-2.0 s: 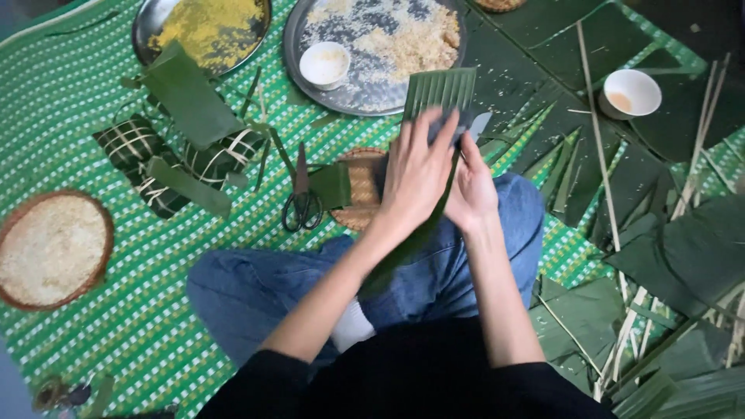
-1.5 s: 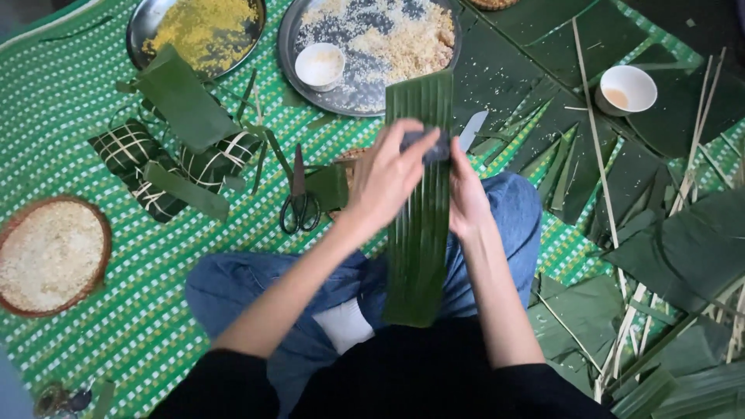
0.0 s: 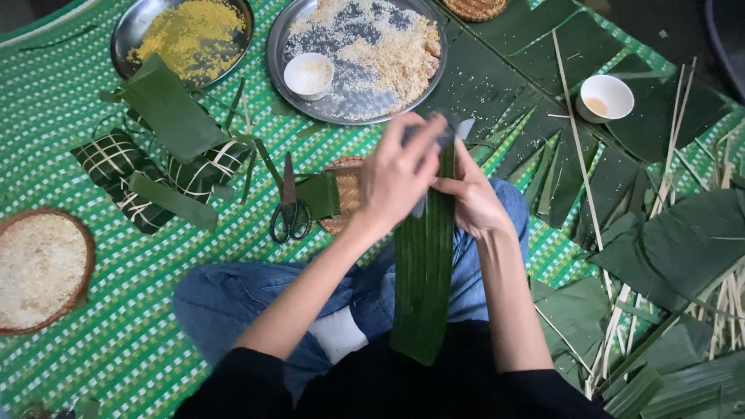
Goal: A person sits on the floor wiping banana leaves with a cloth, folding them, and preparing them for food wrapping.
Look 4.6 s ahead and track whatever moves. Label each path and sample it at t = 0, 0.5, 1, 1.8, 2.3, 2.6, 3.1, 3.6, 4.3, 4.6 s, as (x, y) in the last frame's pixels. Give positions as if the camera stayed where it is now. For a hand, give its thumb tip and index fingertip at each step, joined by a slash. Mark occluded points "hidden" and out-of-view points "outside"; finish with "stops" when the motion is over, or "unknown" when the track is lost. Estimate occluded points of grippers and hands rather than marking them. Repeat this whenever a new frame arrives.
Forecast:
dark gray cloth: (424, 145) (416, 149) (432, 172) (366, 184) (405, 214) (388, 175) (427, 184) (445, 207) (401, 173) (430, 181)
glossy dark green banana leaf strip: (425, 244) (424, 237) (430, 207) (429, 190) (412, 147) (408, 153) (427, 144) (439, 203) (424, 217) (435, 218)
left hand: (435, 145)/(443, 122) (417, 143)/(420, 119) (439, 182)/(444, 156) (394, 188)/(411, 154) (442, 219)/(449, 204) (392, 148)/(392, 131) (435, 184)/(441, 167) (453, 225)/(467, 203) (402, 151)/(413, 129) (432, 180)/(443, 165)
right hand: (428, 183)/(437, 121) (436, 176)/(437, 145) (470, 138)/(458, 131) (567, 147)/(527, 139) (480, 161)/(437, 177) (445, 169)/(419, 181) (472, 164)/(449, 171) (488, 141)/(421, 127) (464, 154)/(423, 172) (478, 157)/(435, 176)

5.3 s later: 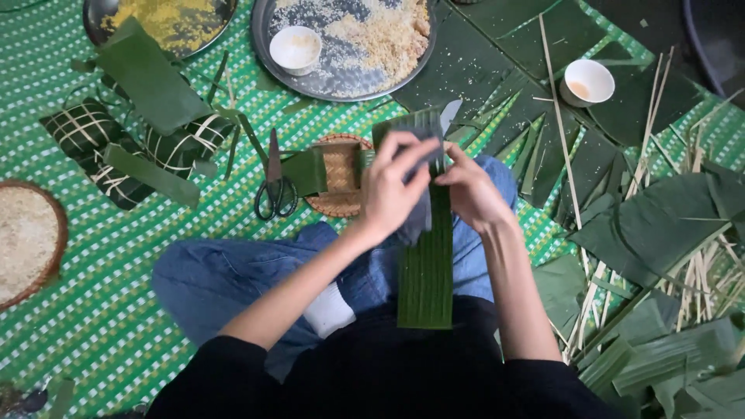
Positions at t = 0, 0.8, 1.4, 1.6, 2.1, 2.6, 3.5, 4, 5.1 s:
dark gray cloth: (419, 169) (431, 173) (436, 167) (410, 146) (387, 206) (398, 205) (376, 207) (124, 163) (92, 138)
glossy dark green banana leaf strip: (426, 221) (431, 230) (428, 195) (443, 193) (439, 166) (421, 174) (423, 223) (421, 176) (285, 124)
left hand: (426, 165)/(439, 143) (442, 158)/(457, 140) (440, 155)/(452, 135) (404, 106)/(409, 84) (406, 170)/(403, 149) (402, 180)/(413, 160) (381, 188)/(395, 174) (96, 146)/(63, 144) (294, 172)/(278, 158)
right hand: (438, 185)/(429, 148) (444, 183)/(440, 132) (461, 163)/(451, 146) (464, 155)/(453, 155) (468, 133)/(439, 140) (426, 201)/(424, 178) (435, 221)/(427, 199) (435, 191)/(424, 178) (362, 167)/(349, 176)

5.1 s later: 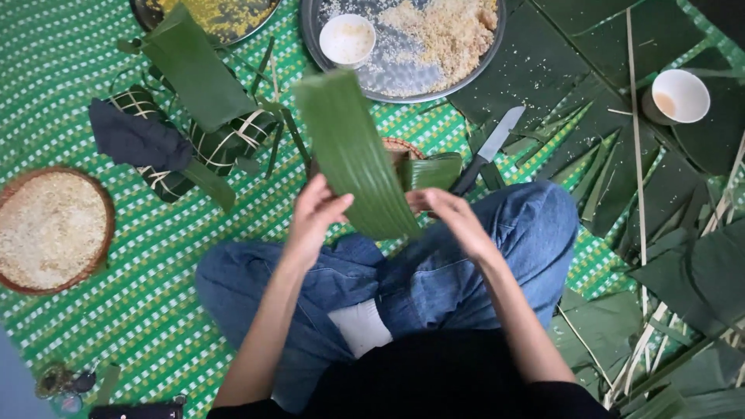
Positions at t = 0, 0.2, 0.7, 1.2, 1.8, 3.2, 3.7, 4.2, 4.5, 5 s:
glossy dark green banana leaf strip: (355, 157) (324, 162) (311, 185) (382, 207) (396, 221) (357, 141) (413, 179) stops
left hand: (354, 196)/(334, 171) (370, 231)/(359, 194) (348, 252)/(336, 233) (352, 222)/(382, 203) (374, 252)/(386, 217) (382, 177)/(365, 151) (626, 284)/(665, 264) (629, 318)/(656, 304) (652, 318)/(678, 304) (651, 318)/(678, 305)
right hand: (429, 192)/(410, 195) (390, 206)/(413, 217) (381, 195)/(383, 195) (424, 136)/(426, 126) (407, 150)/(407, 140) (725, 357)/(721, 348) outside/(616, 410) outside outside outside

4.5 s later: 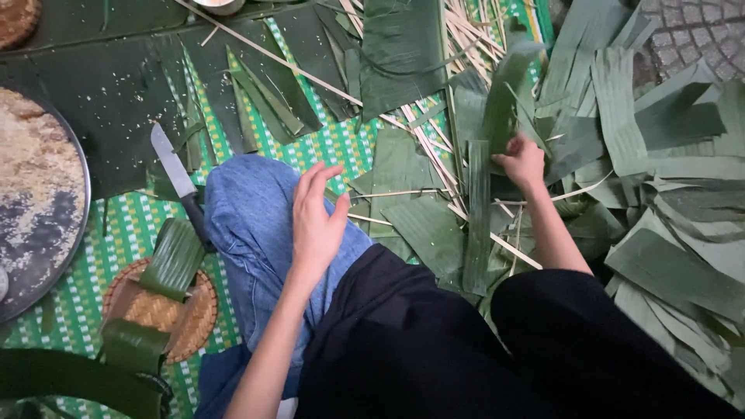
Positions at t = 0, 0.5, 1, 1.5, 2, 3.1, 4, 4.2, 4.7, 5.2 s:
long ribbed banana leaf strip: (508, 102) (458, 180) (457, 219) stops
dark banana leaf scrap: (573, 145) (573, 145) (540, 149) (607, 88) (516, 201) (481, 280) (485, 258) stops
narrow banana leaf scrap: hidden hidden hidden hidden (554, 134) (554, 134) (511, 174) (545, 173) (639, 212) hidden
left hand: (345, 197)/(342, 169) (344, 198)/(342, 170) (349, 200)/(348, 175) (357, 201)/(357, 177) (367, 197)/(368, 175) (372, 200)/(378, 181) (377, 206)/(384, 188) (377, 205)/(382, 187) (376, 211)/(381, 190) (371, 213)/(373, 193)
right hand: (497, 159)/(507, 152) (503, 227)/(511, 215) (516, 155)/(525, 139) (623, 133)/(627, 120) (620, 219)/(632, 206) (516, 310)/(513, 294) (526, 163)/(526, 157) (577, 153)/(576, 140) (713, 186)/outside (512, 197)/(516, 185)

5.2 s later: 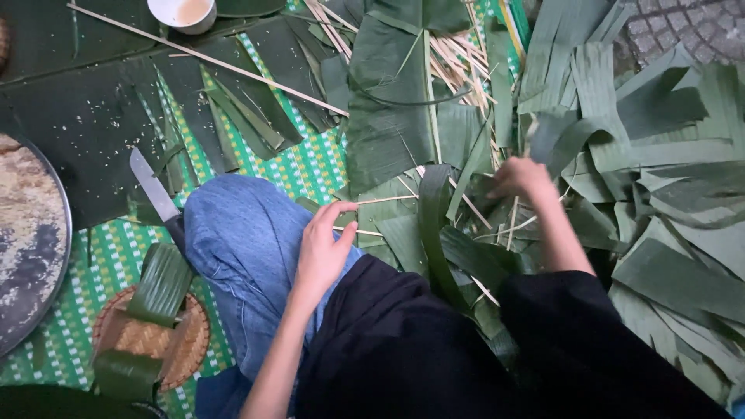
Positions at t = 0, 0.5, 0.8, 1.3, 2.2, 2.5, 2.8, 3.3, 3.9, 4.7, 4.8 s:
pale green banana leaf strip: hidden hidden hidden hidden hidden hidden hidden hidden hidden (244, 212) (224, 233)
broad banana leaf piece: (553, 145) (587, 135) (584, 136) (481, 191) (475, 161) (475, 161) (475, 161) (475, 161) (475, 161) hidden hidden
left hand: (352, 229)/(353, 208) (371, 226)/(374, 205) (373, 229)/(378, 207) (372, 214)/(377, 195) (378, 201)/(383, 185) (373, 197)/(376, 181) (370, 187)/(377, 175) (360, 187)/(366, 173) (358, 191)/(361, 175) (253, 270)/(239, 241) (221, 299)/(210, 275)
right hand: (496, 199)/(499, 187) (633, 102)/(633, 82) (666, 78)/(653, 67) (544, 111)/(550, 102) (534, 64)/(521, 61) (530, 67)/(526, 57) (523, 75)/(521, 76) (527, 72)/(520, 71) (543, 44)/(534, 40) (238, 149)/(240, 136) (244, 187)/(239, 167)

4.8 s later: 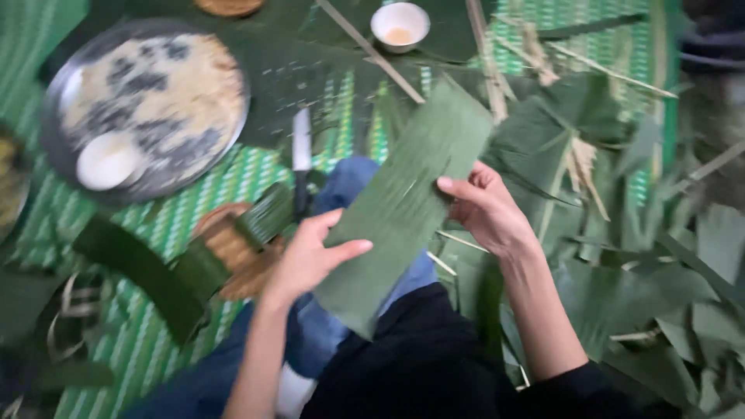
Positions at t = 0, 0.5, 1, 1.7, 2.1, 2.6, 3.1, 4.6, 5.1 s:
dark gray cloth: hidden outside outside outside outside (204, 240) (223, 221) (249, 218) (215, 201)
pale green banana leaf strip: (402, 207) (320, 276) (308, 283) (287, 258) (268, 243) (264, 199) (272, 186) (268, 166) (304, 164)
left hand: (368, 250)/(367, 228) (283, 278)/(290, 246) (254, 241)/(251, 208) outside outside (292, 255)/(272, 235) (266, 223)/(261, 197) (299, 237)/(297, 196) (230, 197)/(220, 155)
right hand: (440, 187)/(442, 172) (387, 259)/(390, 258) (359, 245)/(330, 276) (294, 198)/(247, 245) (287, 206)/(247, 218) (302, 191)/(282, 204) (318, 170)/(292, 190) (309, 153)/(269, 172) (327, 143)/(324, 154)

